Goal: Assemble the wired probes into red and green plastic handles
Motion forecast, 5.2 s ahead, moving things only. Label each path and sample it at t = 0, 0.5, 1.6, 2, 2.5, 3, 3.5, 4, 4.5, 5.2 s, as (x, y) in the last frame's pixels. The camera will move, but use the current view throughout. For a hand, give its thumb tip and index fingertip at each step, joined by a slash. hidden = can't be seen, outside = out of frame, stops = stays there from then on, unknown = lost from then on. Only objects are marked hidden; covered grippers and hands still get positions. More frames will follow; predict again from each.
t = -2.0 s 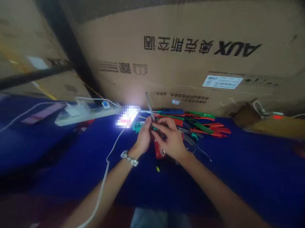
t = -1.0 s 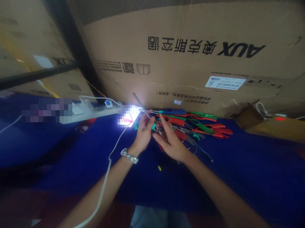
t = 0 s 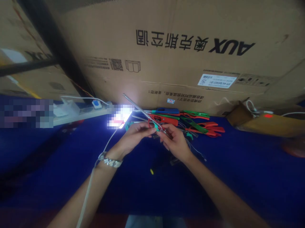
metal probe with green trigger in red handle shell: (156, 125) (155, 124) (155, 126) (153, 126) (153, 127) (151, 128) (151, 127) (152, 127) (152, 128) (151, 129)
left hand: (157, 130)/(156, 131) (157, 126)/(154, 129) (156, 127)/(155, 126) (156, 129)/(154, 129) (155, 130)/(154, 129) (154, 132)/(153, 132) (153, 132)/(152, 131) (155, 131)/(153, 132) (156, 133)/(154, 132) (153, 125)/(152, 123)

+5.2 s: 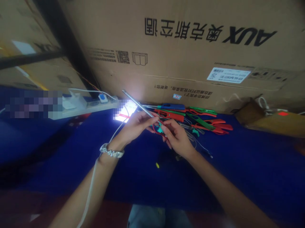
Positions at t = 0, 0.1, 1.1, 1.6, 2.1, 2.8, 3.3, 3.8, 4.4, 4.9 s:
metal probe with green trigger in red handle shell: (158, 124) (158, 124) (163, 123) (163, 123) (164, 123) (165, 119) (166, 119) (167, 121) (162, 118) (162, 116)
left hand: (160, 119)/(159, 117) (161, 119)/(158, 120) (167, 122)/(165, 125) (165, 128)/(164, 128) (166, 128)/(164, 128) (170, 127)/(166, 128) (170, 126)/(165, 124) (168, 123)/(164, 130) (164, 118)/(160, 123) (164, 118)/(159, 122)
right hand: (162, 127)/(162, 128) (162, 127)/(162, 128) (163, 129)/(167, 126) (164, 134)/(169, 128) (163, 134)/(169, 129) (167, 123)/(167, 125) (169, 122)/(168, 124) (168, 123)/(167, 123) (164, 127)/(165, 121) (163, 128)/(165, 129)

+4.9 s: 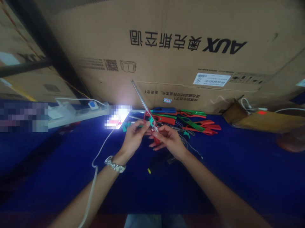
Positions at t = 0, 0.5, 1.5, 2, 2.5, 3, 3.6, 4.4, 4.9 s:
metal probe with green trigger in red handle shell: (152, 122) (151, 124) (145, 124) (145, 126) (145, 127) (144, 127) (146, 127) stops
red plastic handle cover half: hidden hidden (163, 130) (160, 126) (159, 128) (153, 131) stops
left hand: (153, 123)/(149, 127) (158, 131)/(157, 132) (155, 128)/(148, 124) (155, 128)/(148, 123) (145, 121)/(149, 122) (139, 118)/(149, 118) (136, 118)/(150, 119) (137, 117)/(151, 120) (151, 123)/(152, 122)
right hand: (153, 133)/(156, 133) (152, 135)/(155, 135) (161, 134)/(162, 129) (161, 131)/(161, 124) (160, 133)/(160, 125) (157, 136)/(155, 129) (155, 136)/(155, 130) stops

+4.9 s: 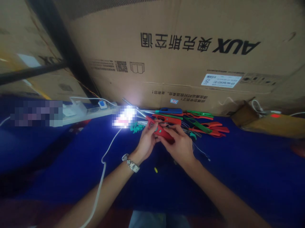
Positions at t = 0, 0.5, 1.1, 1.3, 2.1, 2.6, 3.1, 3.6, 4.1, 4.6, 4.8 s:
metal probe with green trigger in red handle shell: (154, 126) (154, 125) (155, 126) (155, 125) (155, 124) (152, 131) (152, 132) (147, 136) (146, 140) (149, 140) (150, 140)
red plastic handle cover half: (162, 132) (163, 131) (166, 129) (166, 129) (162, 130) (159, 138) (164, 141) (158, 141) (157, 144) (160, 142) (161, 142)
black and yellow screwdriver: (163, 165) (163, 165) (163, 165) (163, 165) (163, 165) (163, 165) (163, 165) (167, 163) (164, 163) (162, 160) (180, 137)
left hand: (159, 123)/(160, 121) (158, 121)/(157, 120) (162, 126)/(160, 123) (162, 126)/(161, 123) (153, 116)/(154, 121) (151, 123)/(151, 123) (148, 141)/(146, 137) (153, 142)/(155, 132) (151, 144)/(155, 135) (156, 143)/(158, 135) (158, 144)/(159, 135)
right hand: (161, 135)/(162, 128) (161, 135)/(162, 125) (165, 135)/(167, 131) (165, 135)/(166, 137) (165, 136)/(163, 140) (159, 145)/(157, 129) (167, 138)/(168, 139) (173, 160)/(166, 154) (170, 166)/(167, 163) (168, 161)/(162, 158) (173, 141)/(173, 133)

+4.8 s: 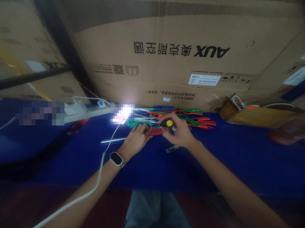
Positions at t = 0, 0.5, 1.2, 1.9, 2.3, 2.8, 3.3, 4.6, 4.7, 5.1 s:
black and yellow screwdriver: (168, 125) (160, 114) (174, 111) (175, 112) (176, 112) (176, 111) (174, 107) (163, 111) stops
left hand: (151, 136)/(153, 129) (132, 124)/(134, 125) (154, 122)/(153, 119) (155, 122)/(155, 123) (155, 123)/(156, 124) (155, 123)/(156, 124) (157, 127)/(160, 128) (159, 134)/(163, 130) stops
right hand: (162, 129)/(162, 122) (155, 114)/(160, 111) (169, 109)/(175, 110) (171, 111)/(176, 110) (172, 109)/(176, 109) (172, 109)/(177, 110) (165, 112)/(165, 114) (158, 120)/(158, 119) (159, 121)/(157, 119) (158, 123)/(163, 124)

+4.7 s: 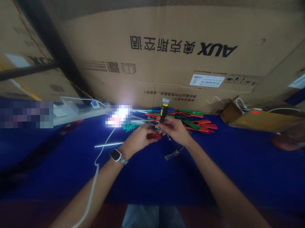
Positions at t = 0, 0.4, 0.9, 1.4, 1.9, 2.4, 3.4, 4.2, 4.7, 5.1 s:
metal probe with green trigger in red handle shell: (141, 138) (141, 138) (141, 138) (141, 138) (141, 138) (141, 138) (141, 138) (142, 137) (138, 121) (151, 118)
red plastic handle cover half: (152, 136) (152, 136) (151, 136) (151, 136) (150, 136) (151, 136) (150, 136) (150, 137) (140, 119) (160, 117)
black and yellow screwdriver: (163, 115) (164, 115) (167, 116) (163, 114) (162, 116) (166, 117) (169, 117) (173, 111) (156, 134) (150, 137)
left hand: (158, 140)/(161, 135) (158, 140)/(161, 135) (158, 140)/(162, 134) (158, 140)/(161, 135) (157, 140)/(160, 135) (158, 140)/(160, 135) (157, 140)/(159, 135) (152, 144)/(150, 133) (144, 125)/(144, 120) (157, 120)/(161, 115)
right hand: (157, 126)/(156, 123) (157, 128)/(162, 128) (159, 129)/(158, 128) (156, 127)/(161, 128) (157, 129)/(159, 130) (156, 129)/(163, 130) (157, 128)/(158, 125) (164, 120)/(166, 126) (159, 139)/(163, 146) (160, 130)/(165, 125)

